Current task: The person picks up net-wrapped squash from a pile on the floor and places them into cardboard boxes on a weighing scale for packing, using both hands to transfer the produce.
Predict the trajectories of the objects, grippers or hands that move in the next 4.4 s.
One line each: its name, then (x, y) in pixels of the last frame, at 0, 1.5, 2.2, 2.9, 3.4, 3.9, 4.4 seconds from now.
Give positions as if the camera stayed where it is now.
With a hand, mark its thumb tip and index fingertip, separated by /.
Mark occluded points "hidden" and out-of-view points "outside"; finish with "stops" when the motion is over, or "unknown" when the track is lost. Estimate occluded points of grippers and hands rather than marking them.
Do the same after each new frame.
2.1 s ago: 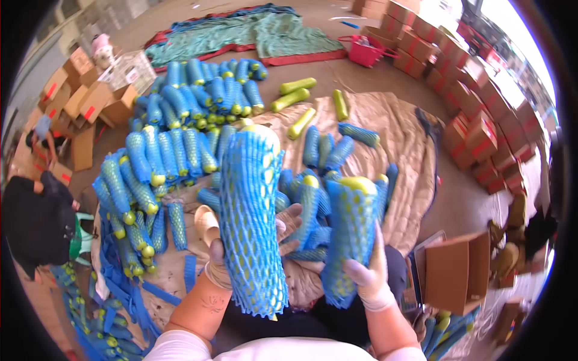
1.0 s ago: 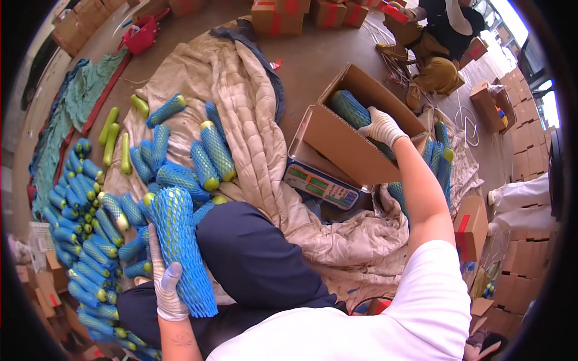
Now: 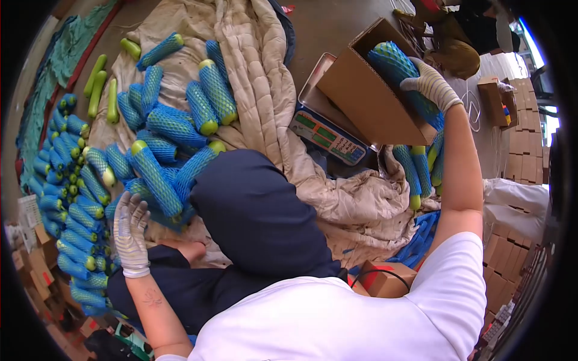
squash in blue net: (155, 178) (131, 76) (388, 73) (378, 70) (378, 70) hidden hidden
cardboard box: (375, 88) (375, 88) (375, 88) (375, 88) (382, 88) (397, 51) (405, 28)
left hand: (121, 210)/(127, 193) (117, 154)/(112, 101) (99, 214)/(98, 192) (105, 210)/(105, 188) (108, 221)/(105, 203) unknown
right hand: (401, 86)/(403, 60) (135, 139)/(147, 57) (385, 80)/(393, 62) (394, 79)/(400, 64) (386, 105)/(389, 100) unknown

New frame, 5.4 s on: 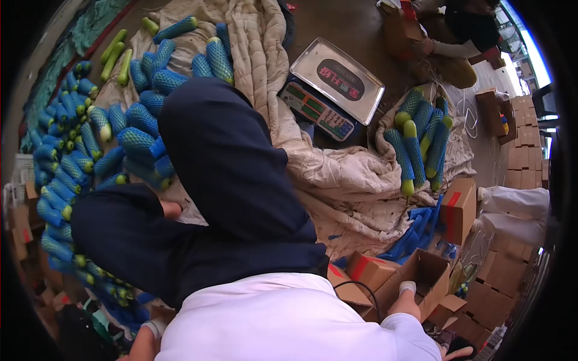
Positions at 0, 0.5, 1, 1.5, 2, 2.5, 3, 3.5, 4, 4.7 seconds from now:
cardboard box: (415, 284) (409, 292) (421, 294) (377, 58) (358, 52) hidden hidden hidden hidden (352, 54)
cardboard box: hidden hidden hidden (132, 286) (151, 291) (131, 273) (138, 283) (140, 274) stops
squash in blue net: hidden hidden hidden hidden (138, 142) (138, 142) (138, 142) (131, 146) (95, 138) outside
squash in blue net: hidden hidden hidden hidden (61, 251) (61, 251) (61, 251) (53, 249) (60, 263) (77, 282)
left hand: (157, 319)/(152, 314) (126, 265)/(128, 262) (135, 268)/(138, 261) (147, 271)/(146, 260) (158, 282)/(160, 277) (94, 240)/(95, 237) (99, 282)/(111, 284) (61, 248)/(54, 260) (59, 255)/(62, 274) (64, 291)/(66, 284)
right hand: (398, 284)/(403, 283) (423, 261)/(427, 274) (455, 283)/(452, 277) (417, 95)/(421, 85) (366, 29)/(360, 9) (148, 49)/(128, 48) (108, 101)/(97, 101) (77, 171)/(70, 168) (47, 174)/(57, 180) outside

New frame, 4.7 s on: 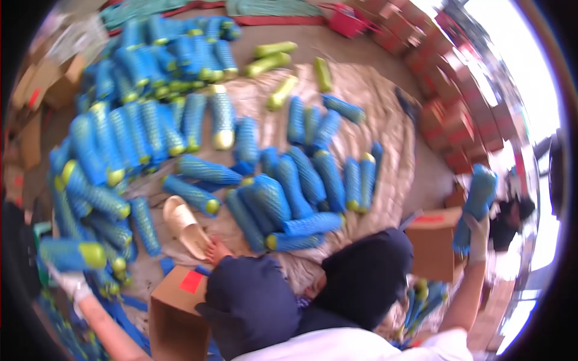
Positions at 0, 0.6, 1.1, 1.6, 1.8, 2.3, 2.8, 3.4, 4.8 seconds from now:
squash in blue net: (475, 208) (430, 250) hidden hidden hidden hidden hidden hidden hidden
squash in blue net: (72, 255) (254, 255) (457, 200) (489, 255) (461, 254) hidden hidden hidden hidden
squash in blue net: (95, 190) hidden hidden hidden hidden hidden (95, 198) (92, 217) (483, 245)
long squash in blue net: hidden hidden hidden hidden hidden hidden (67, 216) (67, 216) (109, 273)
left hand: (51, 259)/(55, 246) (349, 167)/(322, 133) (493, 180)/(475, 174) (463, 200)/(447, 185) (421, 191)/(403, 170) (229, 236)/(219, 199) (106, 204)/(89, 211) (86, 217)/(85, 208) (110, 297)/(126, 274)
right hand: (468, 217)/(473, 202) (445, 255)/(445, 247) (469, 241)/(466, 229) (493, 262)/(490, 252) (470, 256)/(466, 252) (464, 246)/(456, 243) (453, 215)/(454, 206) (243, 193)/(222, 173) (493, 256)/(479, 238)

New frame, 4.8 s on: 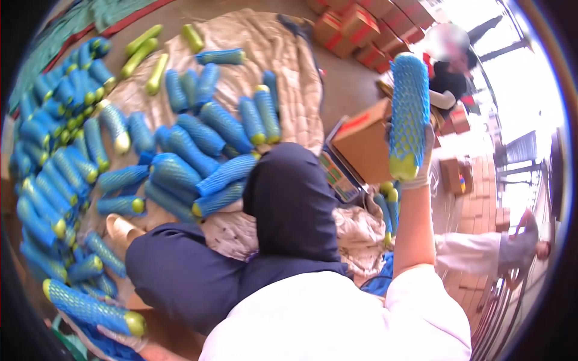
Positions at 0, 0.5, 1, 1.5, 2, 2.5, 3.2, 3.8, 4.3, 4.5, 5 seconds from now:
cardboard box: (368, 144) (368, 144) (368, 144) (368, 144) (368, 144) (368, 144) (368, 144) (368, 144) (379, 139) (385, 131) (369, 99)
squash in blue net: (408, 116) (410, 139) (372, 142) hidden hidden hidden hidden hidden hidden hidden hidden
long squash in blue net: (92, 309) (93, 272) (69, 232) (82, 168) (103, 155) (115, 151) (125, 148) (135, 139) (144, 135) (157, 122) (193, 124)
squash in blue net: (252, 120) (252, 120) (252, 120) (252, 120) (252, 120) (250, 115) (410, 131) (392, 89) stops
left hand: (98, 326)/(97, 299) (114, 276)/(112, 223) (93, 257)/(101, 189) (100, 185)/(115, 137) (101, 148)/(129, 130) (112, 130)/(140, 124) (124, 151)/(162, 140) (142, 142)/(165, 133) (154, 130)/(172, 127) (169, 111)/(184, 116) (222, 109)/(220, 122)
right hand: (431, 125)/(401, 111) (414, 147)/(411, 137) (382, 158)/(378, 143) (398, 141)/(396, 130) (335, 125)/(329, 116) (241, 133)/(264, 131) (421, 146)/(420, 140) (407, 155)/(409, 145) (402, 151)/(403, 144) (414, 117)/(413, 115) (385, 97)/(385, 95)

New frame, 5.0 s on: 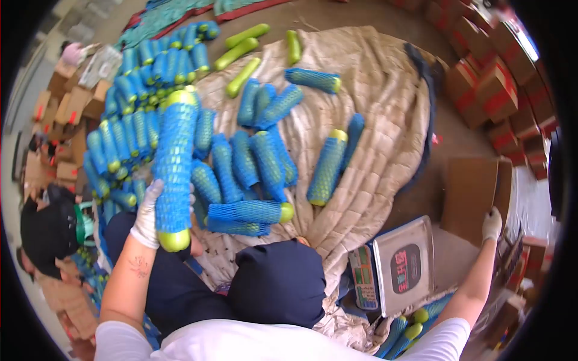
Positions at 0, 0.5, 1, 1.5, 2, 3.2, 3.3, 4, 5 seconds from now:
cardboard box: (474, 200) (474, 184) stops
cardboard box: hidden (83, 300) (130, 268) (118, 317) (423, 313) (443, 316) (450, 324) (418, 356) (386, 316)
long squash in blue net: (176, 167) (84, 267) (173, 330) hidden (438, 314) (447, 278) (446, 281) (432, 298) (406, 351)
left hand: (157, 179)/(184, 180) (132, 304)/(135, 227) (142, 289)/(138, 282) (177, 300)/(187, 297) (381, 321)/(388, 317) (401, 326)/(405, 322) (406, 332)/(408, 326) (373, 354)/(395, 343) (420, 256)/(410, 235)
right hand: (489, 212)/(491, 209) (266, 283)/(276, 177) outside/(186, 271) unknown

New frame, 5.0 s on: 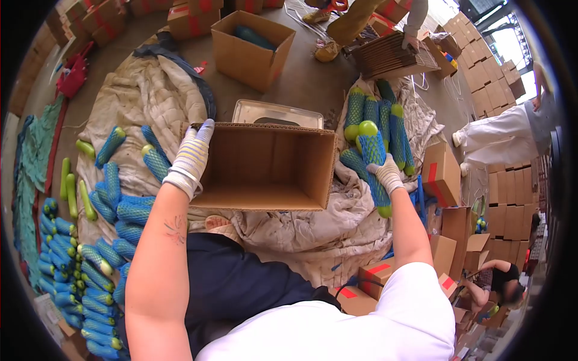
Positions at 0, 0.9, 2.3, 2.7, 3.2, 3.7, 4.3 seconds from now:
cardboard box: (262, 167) (264, 169) (280, 123) stops
long squash in blue net: (373, 155) (389, 155) hidden hidden hidden hidden hidden
squash in blue net: hidden hidden (145, 359) outside (117, 348) (58, 258) (260, 109)
left hand: (207, 121)/(203, 124) (205, 118)/(216, 115) (144, 347)/(156, 358) outside/(158, 356) outside outside outside
right hand: (368, 169)/(383, 156) (266, 227)/(263, 195) (84, 258)/(70, 232) (119, 319)/(112, 315) (108, 324)/(114, 317) (53, 228)/(60, 196) (296, 126)/(286, 98)

